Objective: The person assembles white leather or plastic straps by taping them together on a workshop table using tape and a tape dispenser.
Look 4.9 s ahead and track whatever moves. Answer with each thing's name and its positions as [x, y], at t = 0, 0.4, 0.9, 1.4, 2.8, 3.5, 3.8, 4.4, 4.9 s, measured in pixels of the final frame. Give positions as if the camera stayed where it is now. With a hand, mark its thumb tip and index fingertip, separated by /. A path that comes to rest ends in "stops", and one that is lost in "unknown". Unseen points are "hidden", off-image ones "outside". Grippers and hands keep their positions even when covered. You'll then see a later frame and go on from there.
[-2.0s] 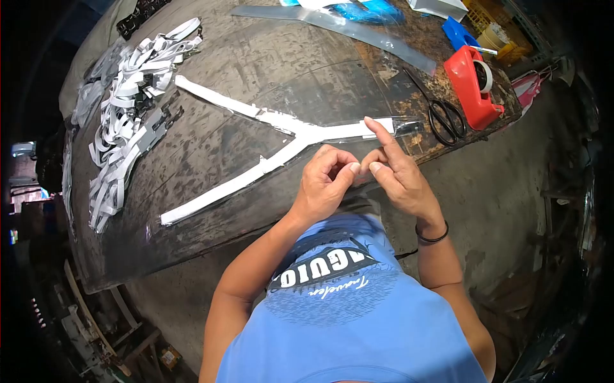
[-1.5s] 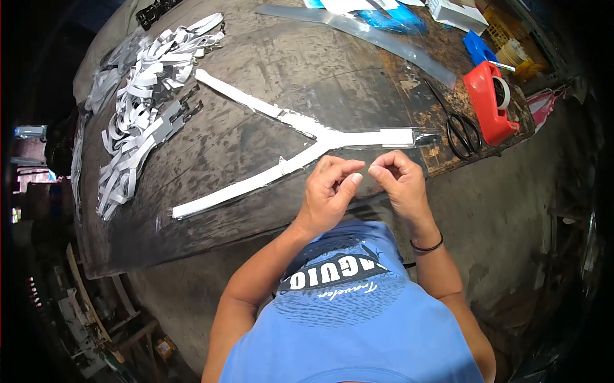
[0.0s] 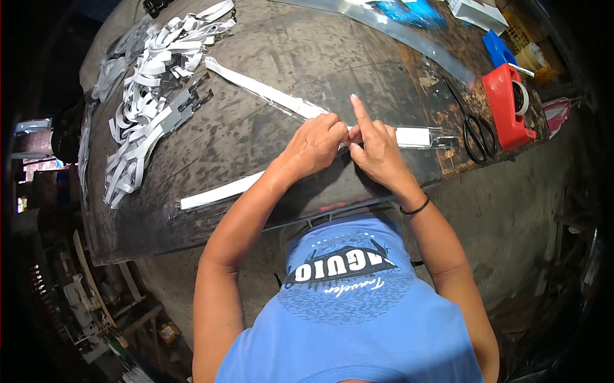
right hand: [356, 145]/[355, 98] [350, 143]/[346, 94] [354, 139]/[348, 96] [353, 140]/[353, 101] [372, 145]/[366, 108] [358, 141]/[359, 98] [355, 142]/[364, 95] [354, 136]/[357, 97] [351, 138]/[358, 98]

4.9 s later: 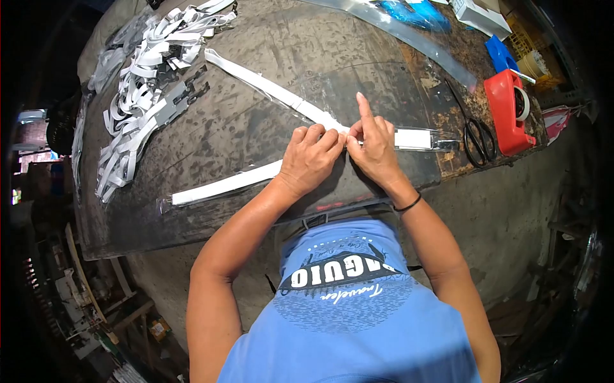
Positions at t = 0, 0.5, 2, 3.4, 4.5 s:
left hand: [334, 148]/[343, 137] [332, 151]/[344, 137] [341, 138]/[341, 134] [344, 138]/[342, 134] [344, 157]/[345, 135]
right hand: [351, 137]/[360, 96] [372, 144]/[375, 103] [365, 141]/[370, 99] [355, 137]/[351, 101] [354, 133]/[363, 88]

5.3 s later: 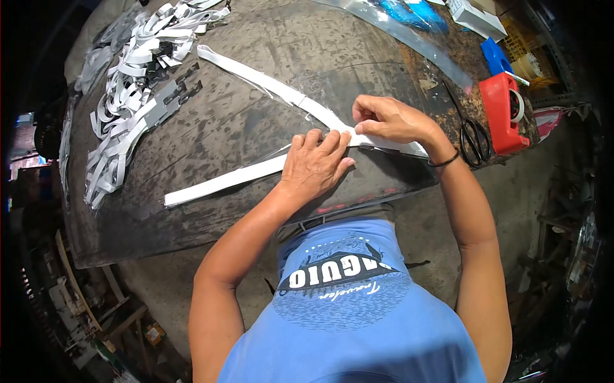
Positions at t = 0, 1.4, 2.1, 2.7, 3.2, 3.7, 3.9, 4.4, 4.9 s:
left hand: [350, 163]/[347, 135] [343, 160]/[348, 135] [343, 159]/[348, 135] [343, 160]/[347, 136] [342, 160]/[348, 137] stops
right hand: [359, 130]/[361, 118] [359, 137]/[359, 134] [354, 139]/[357, 131] [357, 137]/[372, 118] [461, 108]/[459, 108] [530, 140]/[525, 140] [520, 128]/[517, 129] [526, 144]/[531, 139] [514, 156]/[530, 146]

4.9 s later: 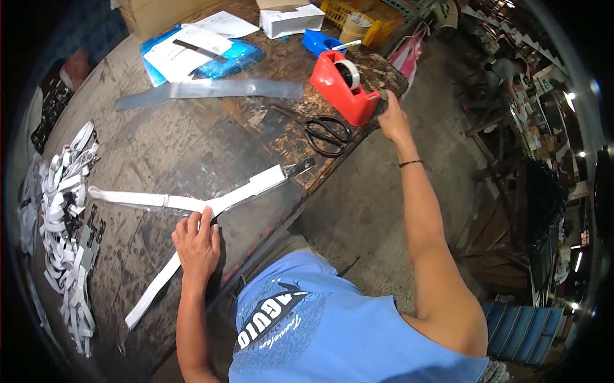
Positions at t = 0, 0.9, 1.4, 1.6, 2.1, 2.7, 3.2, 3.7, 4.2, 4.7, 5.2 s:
small piece of clear tape: [382, 95] [233, 241] [217, 235] [219, 212] [200, 205] [202, 208] [206, 206] hidden hidden hidden hidden
left hand: [212, 229]/[207, 208] [229, 246]/[226, 238] [212, 239]/[213, 238] [209, 237]/[201, 224] [199, 226]/[197, 218] [199, 225]/[197, 218] [200, 229]/[198, 215] [193, 197]/[175, 172] [244, 192]/[225, 162] stops
right hand: [377, 115]/[389, 93] [236, 234]/[212, 205] [221, 235]/[218, 223] [221, 210]/[221, 205] [203, 205]/[207, 201] [207, 209]/[206, 199] [207, 204]/[211, 183] [293, 121]/[293, 127] [378, 87]/[378, 92] [375, 89]/[378, 80] [374, 101]/[379, 91]

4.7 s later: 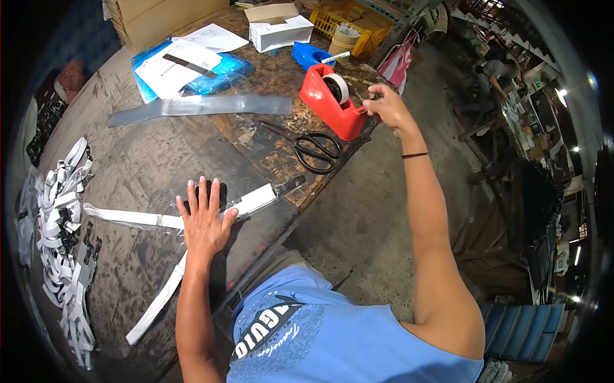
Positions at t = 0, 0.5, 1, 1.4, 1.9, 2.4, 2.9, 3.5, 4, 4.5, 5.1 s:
small piece of clear tape: hidden hidden hidden hidden [366, 114] [353, 152] [213, 237] [171, 280] hidden hidden hidden
right hand: [364, 103]/[367, 93] [364, 115]/[368, 104] [365, 113]/[370, 98] [365, 123]/[376, 98] [364, 118]/[374, 104] [363, 137]/[369, 114] [216, 224]/[201, 188] [170, 273]/[172, 271] [146, 295]/[123, 268] [139, 309]/[134, 306] [148, 296]/[130, 279]

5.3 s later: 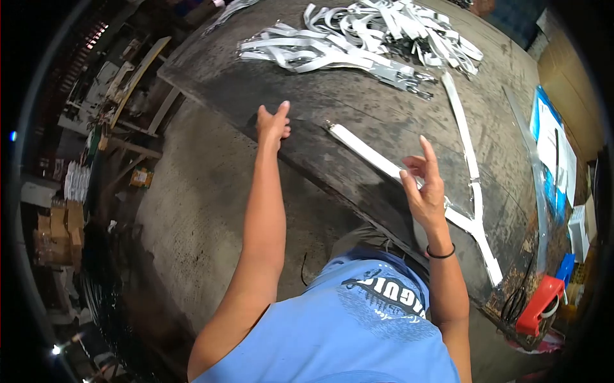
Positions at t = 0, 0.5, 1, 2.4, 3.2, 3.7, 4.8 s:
left hand: [288, 104]/[263, 108] [302, 105]/[276, 118] [305, 107]/[306, 104] [357, 172]/[363, 143] [360, 177]/[363, 150] stops
right hand: [404, 173]/[422, 138] [374, 170]/[381, 128] [365, 164]/[373, 122] [395, 133]/[395, 135] [376, 150]/[379, 154] stops

